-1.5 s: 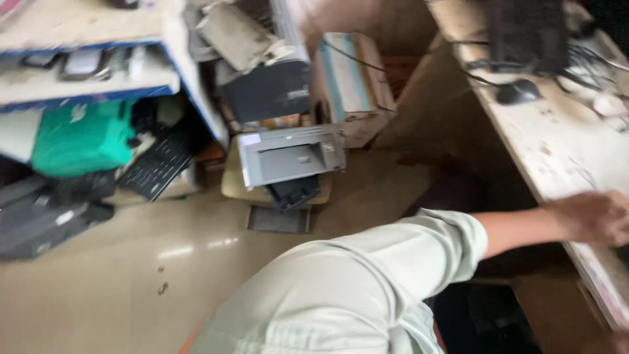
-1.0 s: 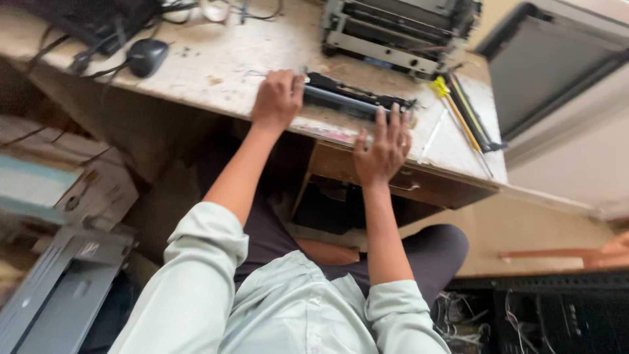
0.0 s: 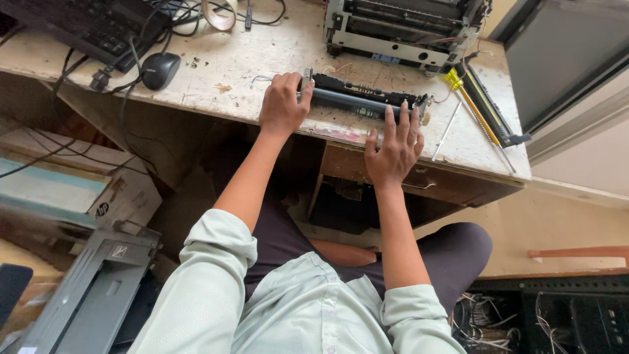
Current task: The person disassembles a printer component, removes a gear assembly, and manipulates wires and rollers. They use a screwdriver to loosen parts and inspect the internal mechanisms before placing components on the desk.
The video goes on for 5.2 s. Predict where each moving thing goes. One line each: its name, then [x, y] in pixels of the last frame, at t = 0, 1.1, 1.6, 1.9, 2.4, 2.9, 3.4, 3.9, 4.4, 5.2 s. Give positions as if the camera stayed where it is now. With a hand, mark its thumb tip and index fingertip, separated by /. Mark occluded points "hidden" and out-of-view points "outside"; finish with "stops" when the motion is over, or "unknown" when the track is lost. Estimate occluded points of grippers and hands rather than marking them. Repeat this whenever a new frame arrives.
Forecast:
printer fuser roller assembly: [362, 100] [366, 98] [355, 91] [359, 93] [347, 70] [346, 72] [346, 71] [342, 70] [327, 59] [344, 75]
thin silver screwdriver rod: [446, 131] [446, 131] [446, 131] [450, 142] [434, 140] [416, 138] [396, 135] hidden hidden [409, 150]
left hand: [311, 83]/[301, 84] [343, 110]/[327, 106] [419, 133]/[421, 90] [423, 129]/[425, 85] [336, 81]/[365, 46] [347, 117]/[367, 56] [357, 120]/[371, 58] [355, 118]/[366, 56] [344, 101]/[353, 44] [356, 121]/[367, 61]
right hand: [377, 131]/[390, 108] [436, 166]/[444, 151] [438, 168]/[435, 151] [471, 161]/[475, 152] [432, 113]/[416, 116] [361, 88]/[353, 102] [362, 89]/[351, 95] [358, 86]/[341, 99] [350, 84]/[341, 104] [366, 89]/[358, 110]

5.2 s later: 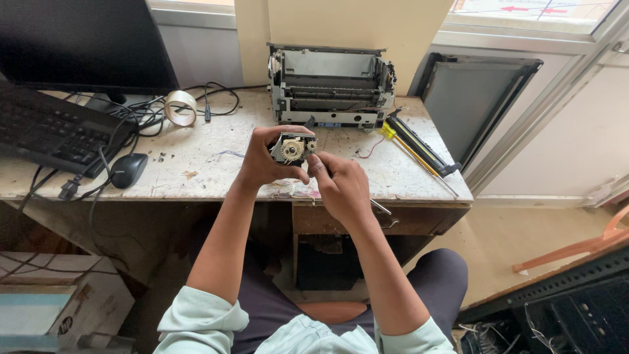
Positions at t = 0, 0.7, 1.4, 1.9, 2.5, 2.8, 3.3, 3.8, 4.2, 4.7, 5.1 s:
printer fuser roller assembly: [294, 148] [295, 150] [293, 149] [275, 145] [286, 149] [289, 151] [287, 151] [245, 142] [267, 144] [293, 157] [289, 161]
thin silver screwdriver rod: [362, 196] [362, 197] hidden hidden hidden hidden hidden hidden hidden [370, 159] [382, 178]
small metal bracket with black lever: hidden hidden hidden hidden hidden hidden hidden hidden hidden [330, 125] [334, 138]
left hand: [310, 182]/[308, 135] [312, 181]/[311, 136] [306, 175]/[304, 132] [295, 175]/[289, 129] [305, 179]/[300, 135] [306, 181]/[301, 137] [306, 178]/[301, 138] [270, 160]/[265, 117] [290, 173]/[280, 122] [357, 156]/[333, 118] [347, 170]/[335, 131]
right hand: [312, 156]/[312, 172] [308, 156]/[309, 171] [306, 159]/[304, 177] [306, 168]/[306, 184] [305, 158]/[303, 175] [301, 158]/[299, 175] [302, 159]/[290, 172] [296, 169]/[297, 185] [297, 164]/[293, 173] [352, 161]/[364, 154] [349, 169]/[353, 167]

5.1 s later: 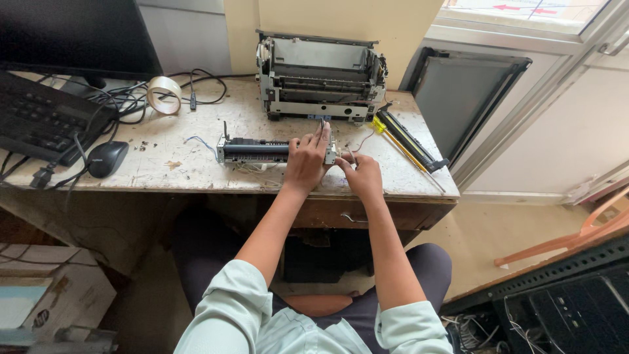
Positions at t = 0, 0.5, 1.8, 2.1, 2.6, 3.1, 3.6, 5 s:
printer fuser roller assembly: [276, 150] [277, 153] [283, 148] [283, 148] [281, 152] [283, 148] [317, 156] [295, 155]
thin silver screwdriver rod: [370, 171] [381, 189] [384, 188] [384, 186] [381, 187] [309, 229] [357, 214] [398, 216]
small metal bracket with black lever: [323, 129] [315, 136] hidden [147, 144] stops
left hand: [335, 161]/[324, 121] [321, 138]/[318, 130] [160, 135]/[158, 134] [227, 141]/[213, 114] [246, 161]/[220, 128] [305, 166]/[272, 154] [319, 179]/[318, 147] [354, 165]/[340, 141]
right hand: [337, 160]/[341, 159] [349, 161]/[352, 159] [349, 158]/[354, 155] [347, 158]/[353, 155] [350, 149]/[353, 149] [309, 174]/[294, 178] [364, 161]/[341, 163] [353, 168]/[357, 168]

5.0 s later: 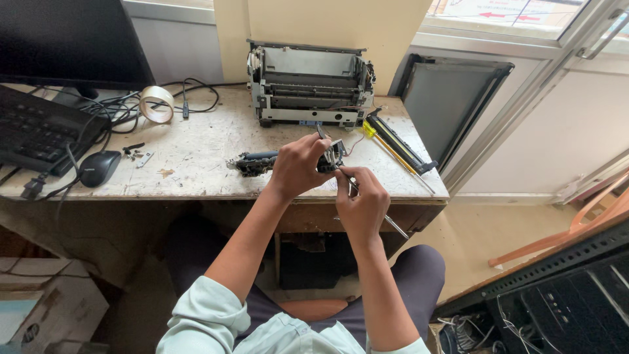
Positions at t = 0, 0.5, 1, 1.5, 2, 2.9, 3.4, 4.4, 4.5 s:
printer fuser roller assembly: [285, 160] [287, 163] [286, 162] [284, 165] [281, 163] [270, 160] [262, 163] [256, 165] [255, 165]
thin silver screwdriver rod: [383, 215] [388, 218] [393, 218] [399, 200] [391, 198] [375, 196] [389, 189] [367, 163] [367, 166]
left hand: [342, 168]/[326, 145] [338, 164]/[332, 144] [336, 167]/[334, 148] [335, 169]/[331, 150] [344, 162]/[322, 147] [322, 150]/[311, 132] [321, 157]/[316, 142] [313, 178]/[310, 146] [315, 181]/[309, 146]
right hand: [339, 170]/[343, 171] [344, 169]/[346, 170] [342, 167]/[346, 170] [337, 167]/[343, 174] [333, 187]/[344, 197] [324, 153]/[328, 152] [322, 155]/[332, 160] [325, 159]/[330, 158] [328, 159]/[332, 157]

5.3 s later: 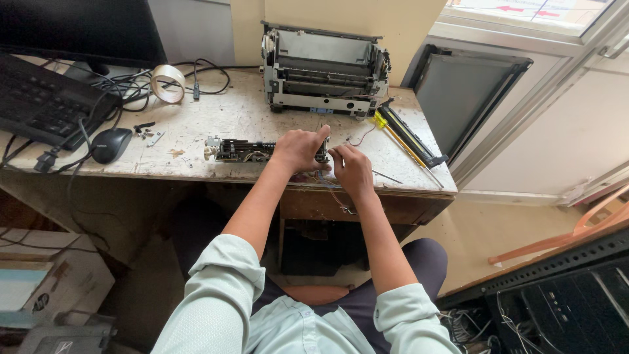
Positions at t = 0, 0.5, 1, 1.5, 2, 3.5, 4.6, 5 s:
thin silver screwdriver rod: [374, 171] [371, 168] [371, 174] hidden hidden [299, 216] [380, 168] [378, 172]
left hand: [327, 171]/[322, 132] [324, 162]/[323, 133] [321, 165]/[323, 132] [328, 171]/[321, 138] [324, 162]/[319, 140] [321, 170]/[319, 140] [322, 167]/[323, 132] [316, 165]/[322, 135]
right hand: [332, 150]/[332, 152] [326, 152]/[328, 153] [330, 152]/[332, 155] [337, 157]/[333, 166] [329, 162]/[321, 172] [330, 163]/[319, 170] [330, 151]/[335, 154] [325, 153]/[332, 152]

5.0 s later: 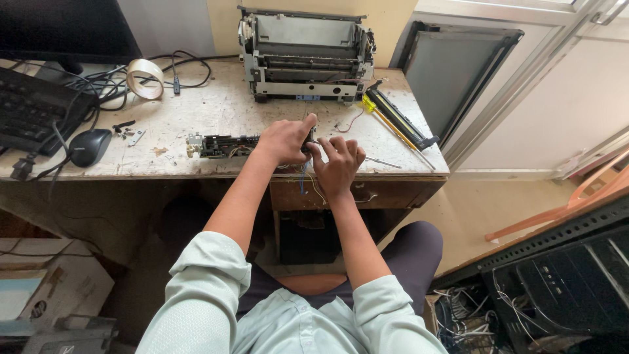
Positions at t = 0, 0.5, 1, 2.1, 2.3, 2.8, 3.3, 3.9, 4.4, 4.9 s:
thin silver screwdriver rod: [369, 159] [367, 155] [366, 158] [362, 148] [354, 144] [354, 144] [354, 144] [354, 144] [354, 144] hidden
wooden desk drawer: [352, 193] [352, 193] [352, 193] [352, 193] [352, 193] [357, 212] [365, 234] [370, 265] [381, 270] [381, 270]
left hand: [305, 155]/[309, 124] [307, 158]/[309, 126] [309, 157]/[310, 120] [309, 160]/[310, 124] [308, 163]/[307, 126] [310, 163]/[306, 130] [311, 163]/[308, 128] [310, 164]/[304, 133] [311, 158]/[307, 128] [300, 160]/[288, 154]
right hand: [312, 143]/[320, 141] [314, 144]/[318, 145] [320, 143]/[322, 144] [331, 145]/[327, 143] [345, 165]/[346, 163] [338, 230]/[351, 223] [397, 185]/[402, 185] [414, 222]/[412, 220] [437, 208]/[434, 201] [409, 218]/[405, 207]

